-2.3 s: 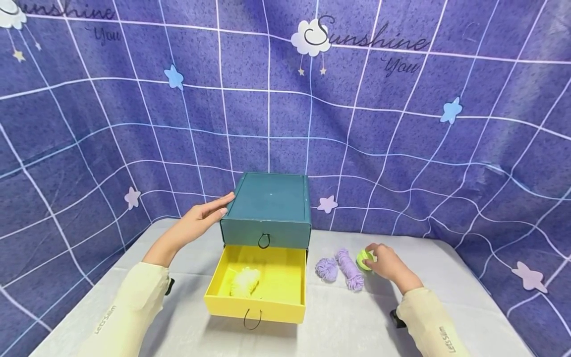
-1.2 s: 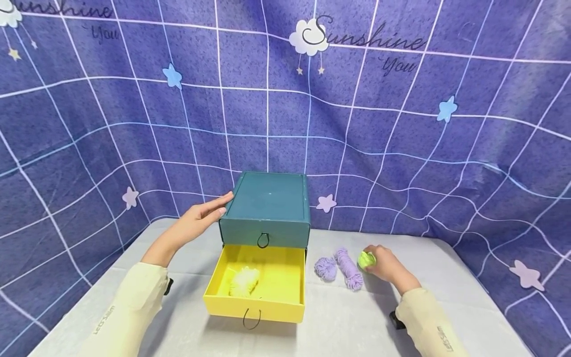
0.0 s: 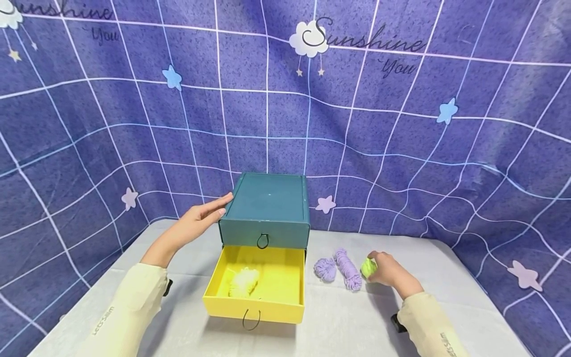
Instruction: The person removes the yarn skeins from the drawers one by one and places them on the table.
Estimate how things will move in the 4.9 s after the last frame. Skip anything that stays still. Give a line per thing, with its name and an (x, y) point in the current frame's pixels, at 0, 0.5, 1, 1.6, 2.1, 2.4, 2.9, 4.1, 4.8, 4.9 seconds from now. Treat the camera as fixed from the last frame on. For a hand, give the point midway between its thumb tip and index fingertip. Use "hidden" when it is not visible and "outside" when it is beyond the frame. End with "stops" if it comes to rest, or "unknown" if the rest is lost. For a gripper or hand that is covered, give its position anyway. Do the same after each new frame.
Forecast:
lime green yarn skein: (244, 283) (244, 283) (244, 283) (244, 283) (244, 283) (244, 283) (247, 284) (274, 272) (326, 254) (337, 250)
right hand: (363, 270) (353, 248) (311, 241) (248, 273) (242, 288) (242, 286) (242, 290) (272, 272) (325, 256) (335, 253)

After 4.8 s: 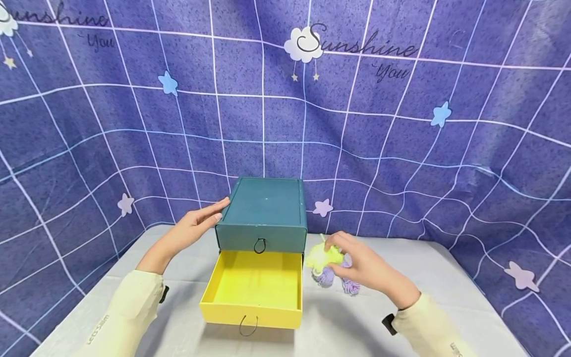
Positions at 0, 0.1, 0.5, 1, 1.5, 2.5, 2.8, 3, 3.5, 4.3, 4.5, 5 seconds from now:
lime green yarn skein: (323, 258) (334, 253) (372, 246) (390, 262) (389, 273) stops
yellow drawer with black loop handle: (255, 292) (255, 292) (255, 292) (255, 292) (255, 292) (255, 292) (255, 292) (255, 292) (255, 292) (255, 291) (257, 288) (259, 275)
right hand: (322, 260) (332, 256) (369, 249) (387, 263) (386, 272) (379, 253) (364, 245) (348, 242) (276, 281) (231, 349) (233, 341) (247, 298)

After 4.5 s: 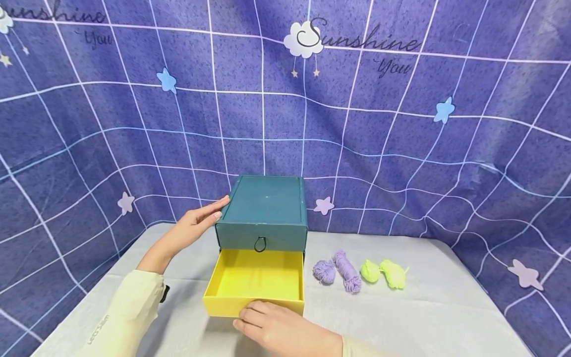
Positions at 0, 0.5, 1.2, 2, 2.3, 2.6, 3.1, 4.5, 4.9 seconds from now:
yellow drawer with black loop handle: (257, 287) (259, 273) (262, 263) stops
yellow drawer with black loop handle: hidden hidden (260, 283) (260, 283) (262, 283) (262, 282) (261, 287) (256, 309) (257, 309)
right hand: (233, 340) (248, 297) (253, 276) (253, 298) (257, 294) (258, 294) (255, 303) outside (249, 321)

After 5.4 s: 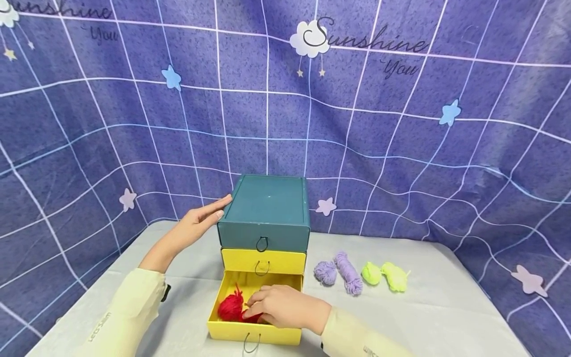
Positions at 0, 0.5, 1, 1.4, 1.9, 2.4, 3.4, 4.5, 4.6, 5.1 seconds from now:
small red yarn skein: (252, 317) (254, 316) (256, 315) (257, 312) (264, 301) (287, 290) (367, 265) (418, 275) (417, 279) (417, 281)
right hand: (245, 318) (245, 319) (250, 314) (253, 309) (261, 301) (283, 291) (363, 266) (418, 281) (417, 284) (416, 286)

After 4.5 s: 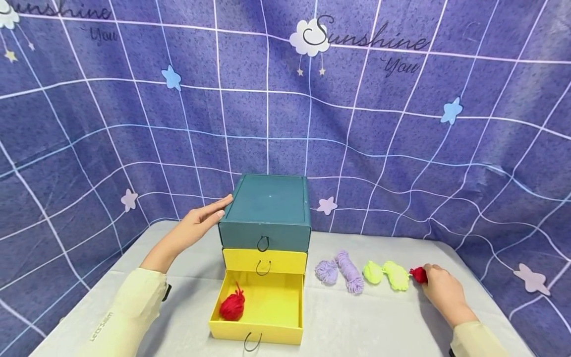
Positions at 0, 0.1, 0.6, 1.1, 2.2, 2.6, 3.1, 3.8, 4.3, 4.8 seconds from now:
right hand: (419, 280) (418, 283) (417, 286) (408, 274) (303, 255) (255, 276) (225, 291) (224, 308) (235, 312) (237, 309)

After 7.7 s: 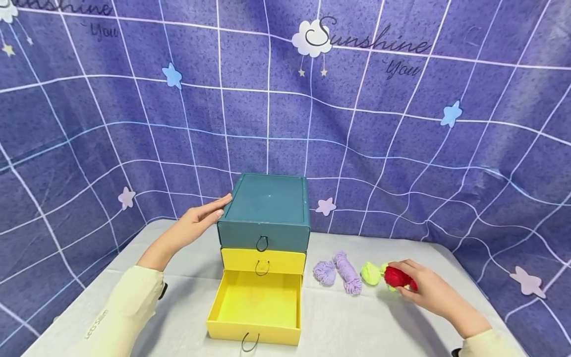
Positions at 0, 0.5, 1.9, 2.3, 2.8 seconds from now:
round red yarn ball: (398, 277) (430, 267) (440, 282) (446, 283) (446, 283)
right hand: (386, 276) (418, 267) (438, 285) (430, 274) (395, 257)

